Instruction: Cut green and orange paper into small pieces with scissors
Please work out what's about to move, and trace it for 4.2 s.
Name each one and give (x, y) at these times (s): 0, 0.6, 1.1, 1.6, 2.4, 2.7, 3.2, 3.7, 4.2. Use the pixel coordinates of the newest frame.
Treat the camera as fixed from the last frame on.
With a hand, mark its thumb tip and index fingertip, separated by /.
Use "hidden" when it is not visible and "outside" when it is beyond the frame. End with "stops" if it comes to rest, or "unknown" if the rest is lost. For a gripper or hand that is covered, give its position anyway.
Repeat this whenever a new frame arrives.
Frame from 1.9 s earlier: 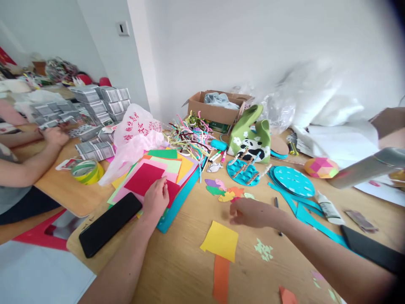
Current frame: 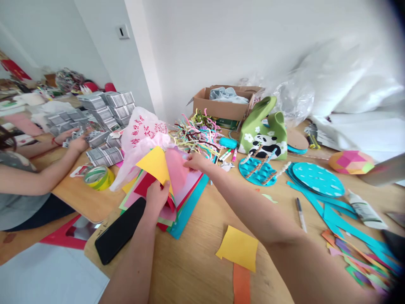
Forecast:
pink paper strip: hidden hidden hidden (177, 197) (188, 219) (191, 223) (197, 231) (199, 248) (218, 255)
small yellow paper rectangle: hidden hidden hidden hidden (197, 181) (197, 181) (195, 201) (200, 227) (211, 236)
light blue paper scrap: hidden hidden hidden (183, 180) (200, 196) (204, 200) (210, 207) (218, 215) (216, 218)
pale green paper scrap: hidden (177, 170) (171, 172) (176, 190) (186, 225) (187, 229) (189, 236) (197, 255) (209, 269)
left hand: (167, 181)/(166, 185) (164, 179)/(164, 185) (152, 178)/(152, 182) (153, 178)/(152, 181) (153, 178)/(152, 180) (153, 178)/(153, 179) (154, 178)/(153, 179) (155, 178)/(153, 179) (160, 179)/(160, 180)
right hand: (184, 166)/(184, 166) (163, 152)/(165, 159) (167, 186)/(166, 166) (183, 201)/(179, 184) (197, 233)/(190, 207) unknown

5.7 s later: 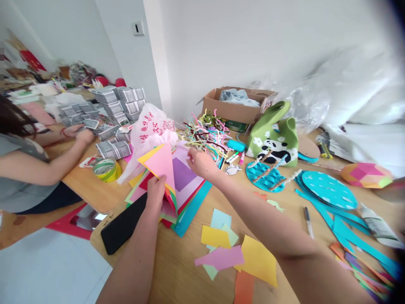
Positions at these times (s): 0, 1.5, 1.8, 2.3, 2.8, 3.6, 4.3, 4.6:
bunch of colored paper sheets: (159, 170) (164, 168) (161, 170) (160, 169) (161, 169) (170, 173) (165, 183) (164, 185)
large red paper sheet: (192, 195) (192, 195) (192, 195) (191, 183) (190, 173) (191, 173) hidden hidden
left hand: (166, 177)/(166, 180) (174, 177)/(171, 179) (169, 178)/(169, 177) (168, 178)/(168, 177) (168, 178)/(168, 176) (177, 176)/(174, 181) (178, 181)/(177, 177) (176, 180)/(176, 176)
right hand: (189, 161)/(190, 156) (175, 151)/(171, 152) (189, 150)/(190, 156) unknown

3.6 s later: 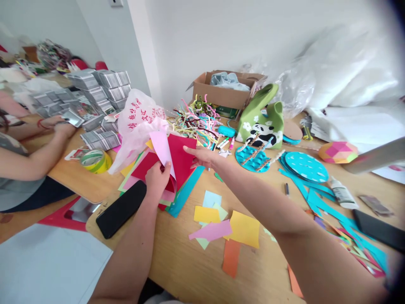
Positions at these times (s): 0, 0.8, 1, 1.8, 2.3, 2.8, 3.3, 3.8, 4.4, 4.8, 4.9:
large notched green paper sheet: hidden (167, 142) (167, 142) (167, 142) (167, 142) (167, 142) (167, 142) (161, 149) (169, 152) stops
bunch of colored paper sheets: (161, 159) (157, 169) (157, 171) (157, 171) (157, 170) (161, 166) (161, 166) (160, 170) (154, 168) (145, 171) (142, 170)
left hand: (169, 162)/(166, 167) (170, 166)/(169, 164) (169, 166)/(169, 163) (158, 175)/(163, 169) (156, 171)/(149, 154) (155, 171)/(158, 161) (156, 171)/(155, 157) (154, 170)/(158, 163) (141, 169)/(147, 162) (131, 164)/(130, 161) (127, 164)/(125, 161)
right hand: (182, 146)/(182, 149) (200, 144)/(198, 149) (203, 146)/(203, 145) (168, 154)/(174, 149) (161, 163)/(162, 159) (169, 144)/(174, 149) (169, 153)/(172, 152) (167, 154)/(169, 156) (178, 148)/(182, 148) (179, 146)/(182, 144) (178, 145)/(181, 142)

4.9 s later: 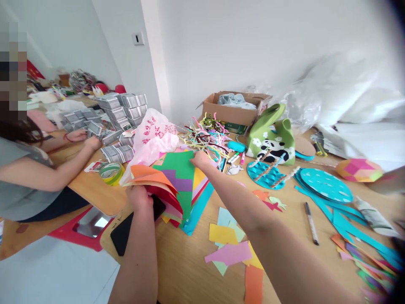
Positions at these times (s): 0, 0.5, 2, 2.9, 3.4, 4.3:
large notched green paper sheet: (178, 165) (175, 157) (217, 109) (230, 139) (215, 149) (233, 177)
bunch of colored paper sheets: (156, 184) hidden (173, 186) (162, 192) stops
right hand: (190, 160)/(192, 157) (190, 151)/(191, 149) (253, 88)/(247, 87) (344, 145)/(326, 141) (329, 227)/(314, 206) outside/(367, 242)

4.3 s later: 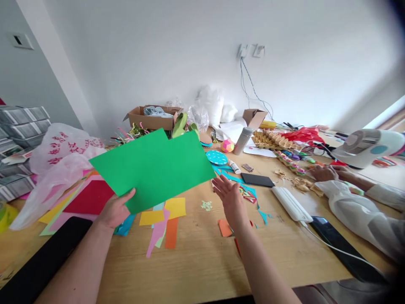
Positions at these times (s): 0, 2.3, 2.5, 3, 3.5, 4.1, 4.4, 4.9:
large notched green paper sheet: (154, 167) (146, 171) (141, 167) (148, 174) (138, 173) (118, 171) (113, 170) (152, 178)
red-handled scissors: (237, 238) (237, 238) (244, 240) (246, 236) (197, 243) (178, 219) (164, 220) (226, 228)
small orange paper square: (225, 228) (225, 228) (225, 228) (225, 228) (195, 229) (189, 230) (186, 231) (181, 232)
left hand: (136, 189)/(136, 177) (166, 199)/(163, 182) (165, 187)/(162, 178) (165, 190)/(163, 182) (157, 187)/(154, 182) (138, 183)/(138, 179) (136, 183)/(134, 177) (170, 193)/(163, 185)
right hand: (234, 183)/(216, 175) (242, 246)/(239, 225) (244, 245)/(238, 234) (254, 242)/(244, 235) (205, 252)/(198, 245) (184, 224)/(178, 217) (169, 226)/(165, 218) (219, 219)/(217, 226)

